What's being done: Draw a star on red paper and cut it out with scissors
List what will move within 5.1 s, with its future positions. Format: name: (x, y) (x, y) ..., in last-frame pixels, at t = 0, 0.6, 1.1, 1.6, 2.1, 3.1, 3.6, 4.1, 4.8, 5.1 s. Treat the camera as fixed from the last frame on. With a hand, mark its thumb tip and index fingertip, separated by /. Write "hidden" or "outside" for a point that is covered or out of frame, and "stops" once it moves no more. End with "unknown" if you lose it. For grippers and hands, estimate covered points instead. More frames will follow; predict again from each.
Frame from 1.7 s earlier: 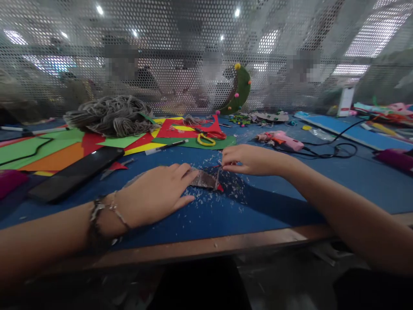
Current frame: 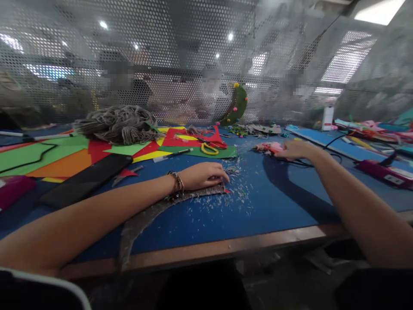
pink hot glue gun: (274, 149) (258, 153) (245, 157) (243, 160) (242, 161) (241, 163) (247, 154) (273, 148) (275, 152) (275, 152)
grey yarn strand: hidden hidden hidden hidden (220, 183) (220, 186) (220, 183) (220, 177) (217, 174) (218, 170)
left hand: (222, 181)/(225, 184) (222, 179)/(220, 183) (222, 177)/(214, 182) (219, 185)/(221, 187) (215, 183)/(215, 186) (214, 184)/(215, 188) (215, 185)/(215, 188) (219, 177)/(221, 174) (215, 176)/(209, 183) (214, 184)/(217, 185)

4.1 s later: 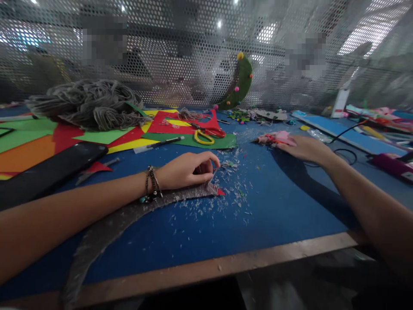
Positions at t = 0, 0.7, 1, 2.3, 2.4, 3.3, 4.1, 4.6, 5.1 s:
grey yarn-wrapped crescent: (121, 219) (121, 219) (121, 219) (121, 219) (121, 219) (121, 219) (132, 215) (153, 154) (166, 177)
grey yarn strand: (214, 175) (210, 170) (211, 166) (220, 180) (221, 181) (219, 177) (220, 177) (231, 146) (225, 181)
left hand: (212, 176)/(216, 170) (205, 177)/(199, 183) (205, 185)/(209, 184) (207, 210)/(217, 197) (206, 210)/(217, 197) (206, 208)/(217, 197) (191, 197)/(198, 178) (206, 142)/(214, 148) (203, 204)/(208, 190)
right hand: (276, 143)/(290, 150) (216, 174)/(209, 176) (217, 170)/(216, 175) (220, 176)/(225, 179) (220, 176)/(226, 178) (218, 174)/(228, 176) (219, 172)/(230, 173) (234, 148)/(242, 153) (222, 178)/(229, 180)

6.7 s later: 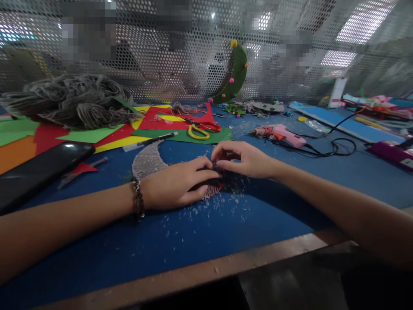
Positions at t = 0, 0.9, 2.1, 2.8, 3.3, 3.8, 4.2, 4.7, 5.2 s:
pink hot glue gun: (279, 134) hidden (241, 147) (239, 148) (238, 147) (249, 131) (267, 132) stops
grey yarn strand: (214, 164) (211, 171) (208, 172) (207, 183) (208, 184) (209, 183) (214, 173) (214, 168) (213, 162)
left hand: (205, 187)/(219, 181) (202, 173)/(211, 159) (206, 180)/(183, 188) (200, 194)/(178, 194) (200, 196)/(179, 198) (202, 193)/(184, 200) (202, 174)/(216, 171) (202, 171)/(218, 159) (204, 189)/(220, 185)
right hand: (217, 165)/(214, 164) (243, 125)/(232, 115) (246, 160)/(256, 152) (246, 161)/(254, 153) (245, 158)/(254, 152) (254, 146)/(265, 140) (267, 137)/(275, 139) (225, 175)/(217, 179) (221, 175)/(220, 179)

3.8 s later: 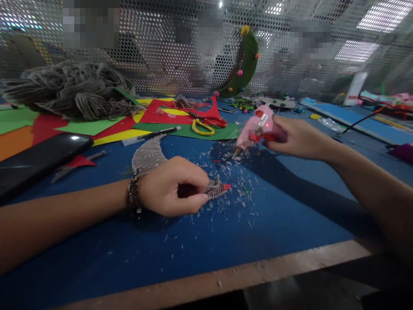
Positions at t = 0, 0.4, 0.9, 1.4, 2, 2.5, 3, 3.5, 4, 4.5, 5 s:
pink hot glue gun: (259, 127) (278, 129) (282, 131) stops
grey yarn strand: (214, 183) (220, 172) (219, 167) (219, 160) (219, 163) (221, 169) (217, 159) (216, 157) stops
left hand: (206, 194)/(185, 201) (207, 173)/(222, 170) (206, 170)/(225, 157) (208, 190)/(225, 186) (214, 203)/(226, 192) (215, 202)/(224, 197) (214, 201)/(225, 197) (216, 204)/(224, 196) (218, 207)/(223, 193) (218, 208)/(222, 193) (206, 176)/(217, 176)
right hand: (264, 144)/(277, 137) (277, 134)/(286, 137) (232, 175)/(222, 179) (227, 175)/(226, 179) (223, 174)/(221, 177) (222, 172)/(228, 177) (220, 174)/(230, 178) (217, 172)/(229, 177) stops

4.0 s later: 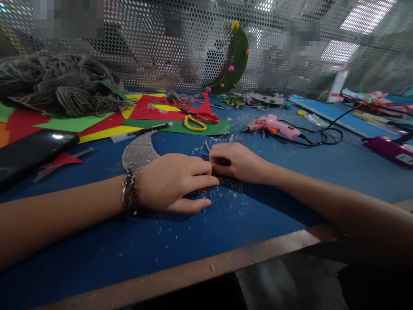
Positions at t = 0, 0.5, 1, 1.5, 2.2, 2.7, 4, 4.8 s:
grey yarn-wrapped crescent: (148, 165) (148, 165) (148, 165) (148, 165) (148, 165) (148, 165) (148, 165) (161, 172)
left hand: (210, 198)/(216, 185) (211, 200)/(215, 186) (198, 169)/(209, 169) (207, 164)/(191, 168) (202, 163)/(194, 165) (198, 147)/(185, 159) (195, 148)/(194, 157) (177, 196)/(191, 175)

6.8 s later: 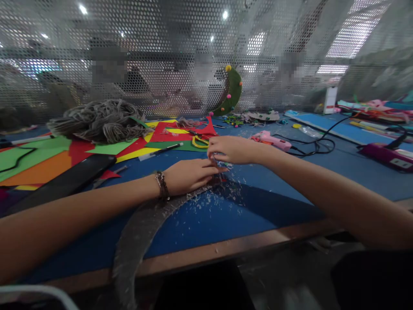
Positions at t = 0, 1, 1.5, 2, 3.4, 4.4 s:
pink hot glue gun: (268, 139) (263, 135) (240, 146) (237, 149) (245, 142) (252, 143)
left hand: (210, 178)/(223, 173) (207, 175)/(216, 167) (208, 174)/(214, 175) (208, 174)/(214, 176) (207, 175)/(214, 175) (208, 175)/(215, 165)
right hand: (210, 157)/(209, 162) (263, 142)/(269, 140) (250, 153)/(246, 142) (248, 157)/(242, 146) (253, 150)/(250, 141) (218, 170)/(219, 174)

